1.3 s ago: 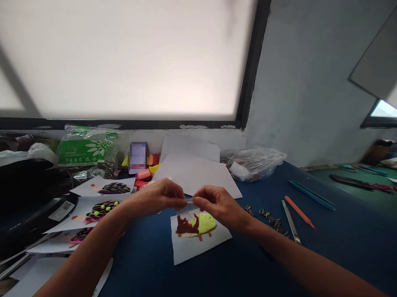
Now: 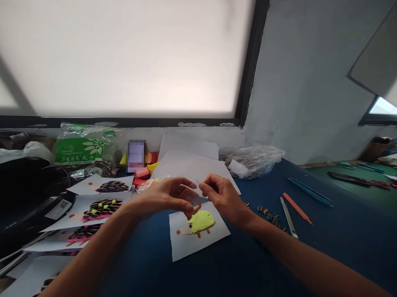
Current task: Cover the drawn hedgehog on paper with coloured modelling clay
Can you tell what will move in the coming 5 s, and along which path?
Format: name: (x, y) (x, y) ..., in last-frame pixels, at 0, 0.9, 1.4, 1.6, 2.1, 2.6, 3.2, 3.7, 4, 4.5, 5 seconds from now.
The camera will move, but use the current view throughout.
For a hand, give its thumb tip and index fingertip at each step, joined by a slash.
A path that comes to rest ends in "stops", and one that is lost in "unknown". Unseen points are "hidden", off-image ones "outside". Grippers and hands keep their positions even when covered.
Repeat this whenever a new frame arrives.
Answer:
small clear bag of brown clay: (194, 204) (190, 206) (159, 196) (158, 198) (146, 198) (153, 199) stops
left hand: (195, 207)/(196, 196) (199, 196)/(192, 207) (175, 178)/(174, 182) (158, 182)/(161, 180) (166, 199)/(170, 199) (182, 216)/(183, 216) (179, 217)/(181, 219) (191, 207)/(198, 211) (191, 207)/(199, 210) (188, 205)/(198, 210) (186, 205)/(197, 206)
right hand: (199, 184)/(203, 194) (198, 184)/(200, 195) (198, 183)/(196, 194) (200, 188)/(199, 196) (217, 206)/(213, 211) (223, 214)/(213, 214) (209, 272)/(201, 267) (211, 263)/(200, 262) (221, 219)/(208, 206) (223, 227)/(208, 209) (223, 229)/(208, 209)

